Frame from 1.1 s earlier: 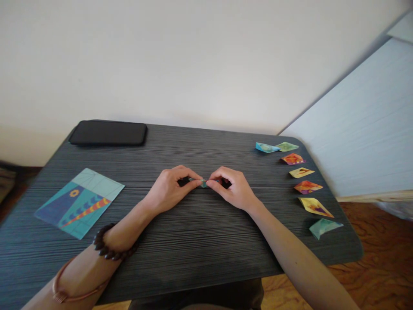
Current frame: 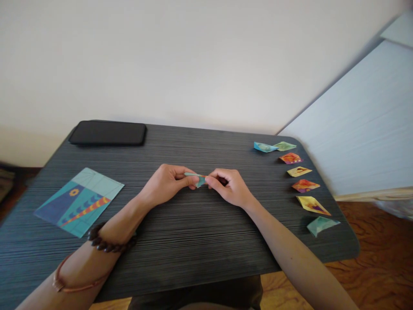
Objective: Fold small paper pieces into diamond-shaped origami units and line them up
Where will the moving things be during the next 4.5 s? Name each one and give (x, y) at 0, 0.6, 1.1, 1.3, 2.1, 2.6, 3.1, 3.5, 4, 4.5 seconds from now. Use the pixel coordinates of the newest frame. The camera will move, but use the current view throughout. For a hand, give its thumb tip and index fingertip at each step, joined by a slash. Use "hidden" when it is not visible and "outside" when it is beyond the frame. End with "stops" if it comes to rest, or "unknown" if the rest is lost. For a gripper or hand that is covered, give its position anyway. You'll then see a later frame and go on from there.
teal patterned origami paper: (200, 180) (201, 185) (201, 182) (201, 181) (199, 176) (197, 172) (198, 169) (204, 167) (200, 171) (201, 175)
left hand: (199, 179)/(199, 181) (202, 181)/(203, 183) (201, 174)/(201, 178) (198, 173)/(200, 178) (203, 181)/(200, 171) (202, 180)/(199, 166) (201, 178)/(201, 163) (200, 174)/(199, 163) (201, 172)/(199, 168) (199, 174)/(200, 169)
right hand: (206, 181)/(209, 188) (206, 182)/(207, 190) (207, 180)/(206, 185) (208, 178)/(209, 187) (209, 176)/(216, 186) (207, 180)/(201, 172) (205, 183)/(204, 174) (208, 178)/(213, 171) (198, 191)/(204, 182) (207, 178)/(209, 178)

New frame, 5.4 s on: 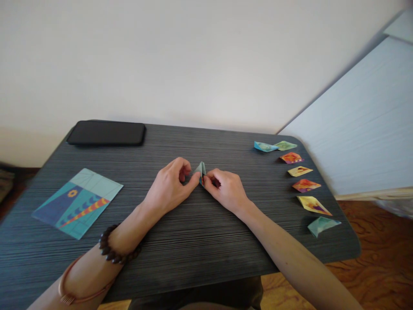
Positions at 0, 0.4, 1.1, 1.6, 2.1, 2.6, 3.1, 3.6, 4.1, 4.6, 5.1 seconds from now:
teal patterned origami paper: (201, 173) (199, 177) (200, 180) (198, 181) (200, 182) (202, 182) stops
left hand: (197, 175)/(190, 174) (193, 176)/(191, 174) (192, 178)/(185, 186) (194, 177)/(186, 185) (195, 179)/(187, 187) (196, 179)/(187, 189) (194, 179)/(188, 184) (195, 180)/(189, 186) (194, 180)/(192, 188) (201, 178)/(206, 169) (203, 177)/(202, 174)

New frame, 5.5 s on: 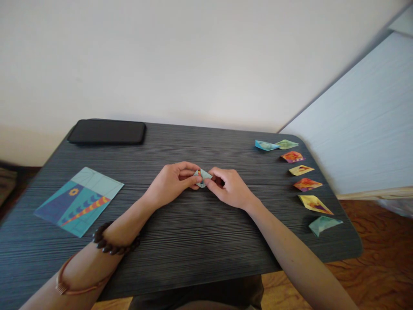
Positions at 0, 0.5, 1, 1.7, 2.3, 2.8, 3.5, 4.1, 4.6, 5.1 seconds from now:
left hand: (203, 179)/(202, 171) (203, 178)/(203, 175) (206, 187)/(200, 188) (208, 185)/(205, 191) (201, 171)/(201, 171) (200, 171)/(199, 173) (199, 170)/(200, 167) (201, 176)/(201, 175) (200, 171)/(197, 169) (203, 176)/(203, 175)
right hand: (207, 182)/(211, 185) (206, 181)/(214, 189) (207, 176)/(207, 180) (210, 171)/(206, 176) (206, 179)/(207, 177) (200, 185)/(212, 190) (201, 183)/(205, 188) (209, 175)/(207, 175) (201, 182)/(207, 188) (208, 175)/(206, 177)

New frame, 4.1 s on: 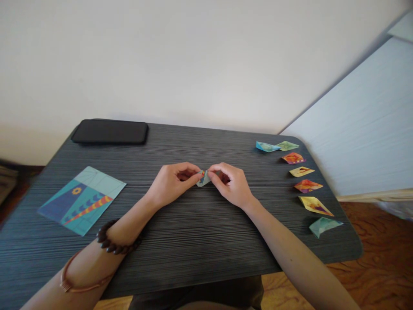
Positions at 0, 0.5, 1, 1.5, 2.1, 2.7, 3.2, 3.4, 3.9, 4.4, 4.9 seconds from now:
teal patterned origami paper: (203, 178) (204, 172) (203, 179) (205, 183) (204, 174) (204, 175) (204, 178) (204, 181) (204, 167) stops
left hand: (203, 177)/(202, 175) (202, 172)/(199, 170) (205, 177)/(205, 176) (206, 180)/(204, 179) (203, 172)/(202, 172) (203, 173)/(202, 173) (204, 175)/(204, 171) (205, 177)/(205, 174) (192, 162)/(190, 161) (192, 164)/(188, 162) (195, 167)/(193, 166)
right hand: (210, 175)/(208, 175) (203, 183)/(208, 188) (209, 176)/(207, 178) (208, 177)/(206, 177) (208, 178)/(207, 175) (207, 178)/(204, 177) (210, 175)/(205, 171) (209, 177)/(207, 176) (220, 166)/(217, 164) (216, 173)/(214, 168) (213, 176)/(208, 174)

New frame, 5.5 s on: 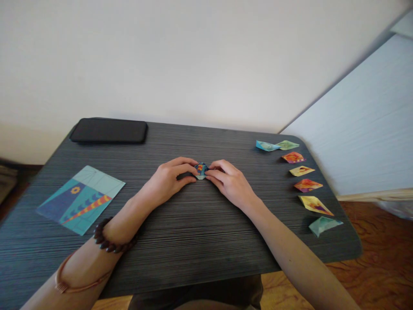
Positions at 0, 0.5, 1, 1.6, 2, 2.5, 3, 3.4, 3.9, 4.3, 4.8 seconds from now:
left hand: (196, 178)/(200, 177) (191, 172)/(192, 172) (196, 179)/(198, 179) (197, 177)/(194, 176) (197, 182)/(191, 183) (200, 178)/(190, 177) (199, 175)/(194, 165) (198, 177)/(192, 169) (195, 178)/(194, 172) (201, 179)/(199, 176) (195, 180)/(191, 179)
right hand: (209, 177)/(204, 175) (211, 175)/(206, 175) (206, 181)/(202, 179) (208, 178)/(208, 178) (207, 184)/(209, 184) (208, 177)/(212, 176) (209, 174)/(211, 169) (209, 175)/(209, 170) (208, 177)/(205, 175) (205, 178)/(205, 174) (213, 177)/(212, 172)

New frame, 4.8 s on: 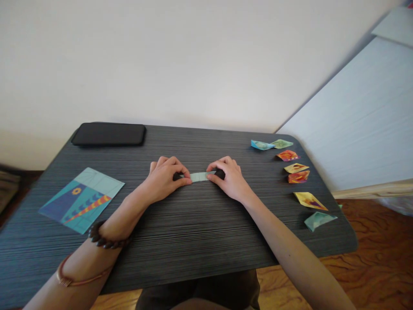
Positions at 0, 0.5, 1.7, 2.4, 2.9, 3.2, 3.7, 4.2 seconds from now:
left hand: (191, 180)/(188, 179) (195, 179)/(188, 179) (196, 180)/(196, 167) (188, 184)/(194, 175) (186, 182)/(194, 175) (198, 183)/(198, 179) (191, 179)/(196, 175) (189, 177)/(193, 175)
right hand: (209, 176)/(208, 171) (198, 179)/(200, 178) (202, 176)/(202, 175) (202, 183)/(209, 190) (207, 180)/(210, 192) (198, 186)/(200, 183) (205, 180)/(205, 188) (211, 178)/(202, 176)

